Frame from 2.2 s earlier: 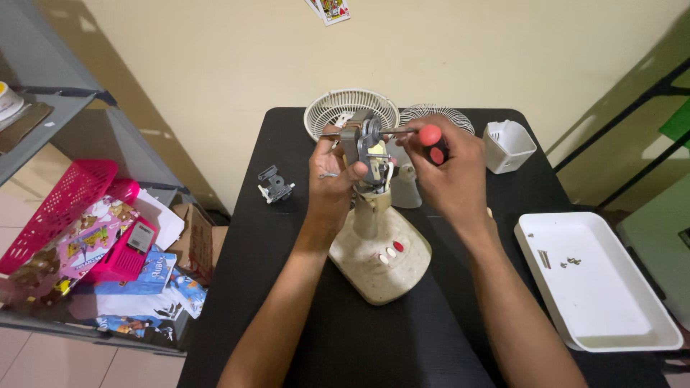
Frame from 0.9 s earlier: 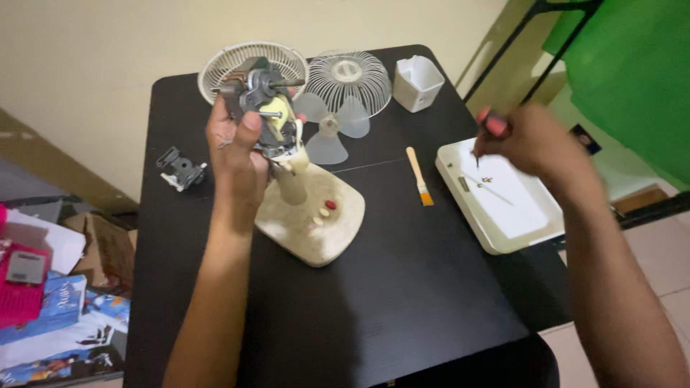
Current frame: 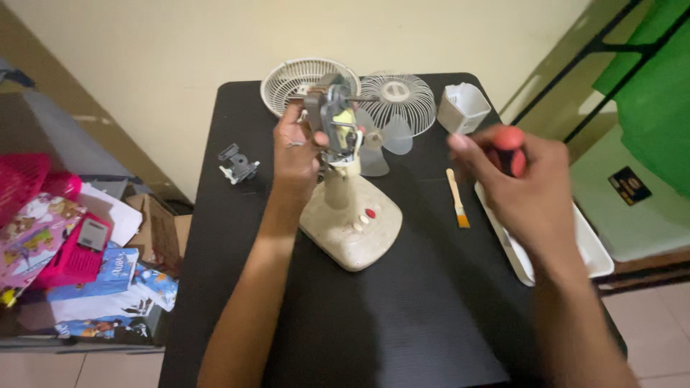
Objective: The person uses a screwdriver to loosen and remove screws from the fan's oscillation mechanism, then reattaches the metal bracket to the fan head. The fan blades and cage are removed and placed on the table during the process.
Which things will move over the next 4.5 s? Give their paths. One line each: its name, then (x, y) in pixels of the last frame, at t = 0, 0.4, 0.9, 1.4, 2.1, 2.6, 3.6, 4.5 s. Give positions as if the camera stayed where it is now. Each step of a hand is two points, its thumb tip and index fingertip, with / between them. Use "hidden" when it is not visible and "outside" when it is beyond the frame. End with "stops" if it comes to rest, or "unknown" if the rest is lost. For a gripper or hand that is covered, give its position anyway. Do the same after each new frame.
red and black screwdriver: (511, 153) (398, 132) (394, 150) (480, 137) (519, 121) (518, 104) (478, 92) (479, 79)
left hand: (330, 130)/(327, 89) (341, 140)/(331, 100) (350, 147)/(331, 101) (355, 141)/(329, 108) (361, 143)/(319, 109) (364, 145)/(320, 107) (367, 148)/(319, 111) (379, 137)/(321, 108)
right hand: (457, 143)/(463, 156) (355, 124)/(362, 141) (374, 151)/(365, 133) (514, 101)/(496, 101) (617, 118)/(577, 107) (611, 91)/(571, 83) (540, 61)/(514, 70) (543, 49)/(512, 60)

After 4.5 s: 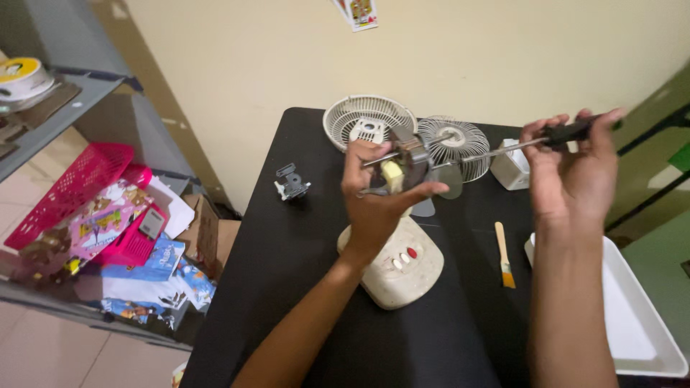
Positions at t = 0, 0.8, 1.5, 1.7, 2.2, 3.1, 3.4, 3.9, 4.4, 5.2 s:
red and black screwdriver: (548, 138) (556, 132) (556, 140) (558, 143) (552, 147) (561, 142) (564, 145) (561, 145) (560, 140) (567, 143)
left hand: (442, 186)/(388, 151) (428, 176)/(384, 150) (433, 182)/(388, 156) (433, 186)/(388, 156) (427, 179)/(381, 151) (420, 174)/(379, 150) stops
right hand: (625, 117)/(587, 124) (653, 95)/(606, 109) (631, 100)/(596, 118) (656, 109)/(597, 118) (621, 122)/(606, 122) (648, 117)/(613, 116) (636, 131)/(633, 109) (657, 108)/(618, 129) (620, 121)/(610, 106) (642, 119)/(626, 112)

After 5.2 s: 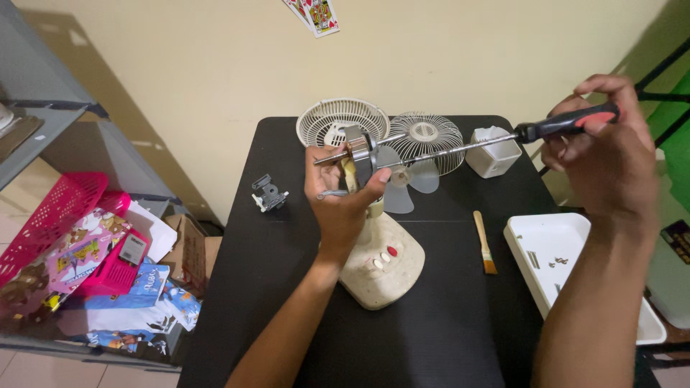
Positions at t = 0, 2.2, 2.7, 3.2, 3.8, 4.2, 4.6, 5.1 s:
red and black screwdriver: (525, 134) hidden (497, 272) (470, 268) (478, 269) (476, 262) (469, 267) (522, 301)
desk fan body with exposed motor: (374, 210) (349, 192) (383, 217) stops
left hand: (386, 171)/(348, 154) (335, 165)/(283, 138) (379, 182)/(348, 157) (355, 177)/(384, 163) (354, 175)/(383, 155) (355, 171)/(373, 157) (349, 167)/(380, 163) (358, 169)/(365, 151)

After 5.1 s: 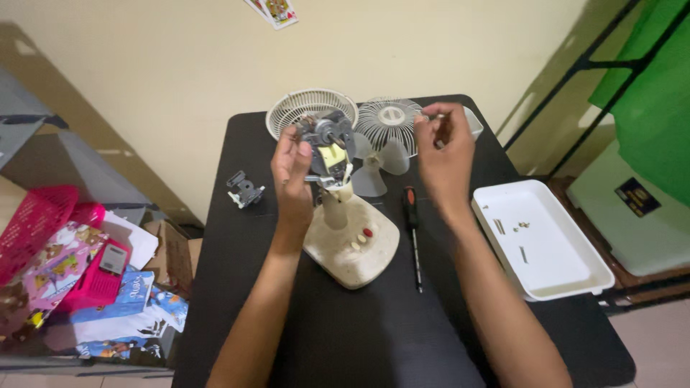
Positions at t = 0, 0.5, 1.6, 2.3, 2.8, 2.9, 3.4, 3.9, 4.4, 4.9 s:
left hand: (306, 145)/(314, 127) (311, 144)/(321, 134) (309, 142)/(304, 120) (297, 132)/(288, 114) (299, 141)/(290, 115) stops
right hand: (419, 119)/(423, 117) (356, 139)/(351, 103) (355, 142)/(345, 105) (340, 140)/(332, 100) stops

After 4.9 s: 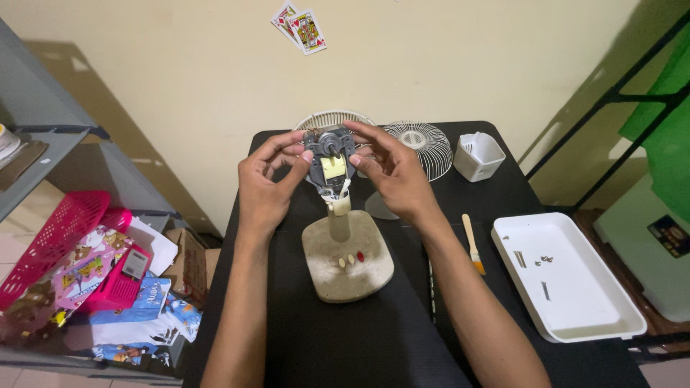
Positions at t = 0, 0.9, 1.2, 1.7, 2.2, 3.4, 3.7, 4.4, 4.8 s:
right hand: (350, 162)/(346, 124) (351, 163)/(345, 125) (350, 162)/(345, 124) (350, 162)/(345, 125) (351, 162)/(346, 124) (433, 206)/(440, 190) (432, 195)/(439, 183) (351, 162)/(345, 126) (352, 162)/(347, 130)

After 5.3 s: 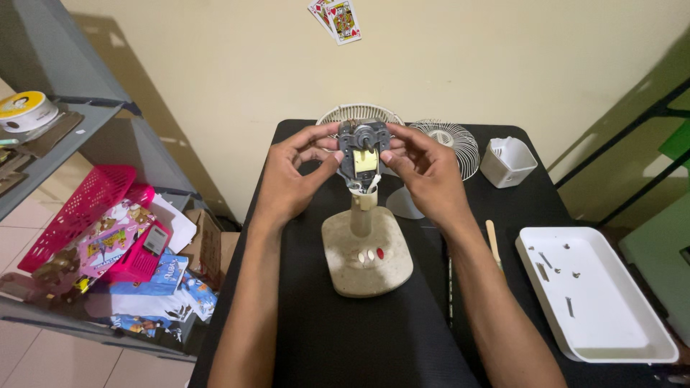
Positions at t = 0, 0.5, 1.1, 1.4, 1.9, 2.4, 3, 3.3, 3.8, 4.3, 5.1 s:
dark grey oscillation gearbox: hidden hidden (282, 194) (284, 189) (291, 145) (290, 146) (286, 141) (288, 136) (283, 133) (276, 131) (289, 130)
left hand: (342, 158)/(340, 125) (340, 159)/(339, 126) (295, 225)/(267, 176) (297, 207)/(282, 179) (302, 174)/(282, 126) (296, 168)/(288, 119) (265, 127)/(281, 112) (251, 118)/(283, 115) (257, 133)/(284, 112) (256, 114)/(275, 127) (279, 104)/(296, 107)

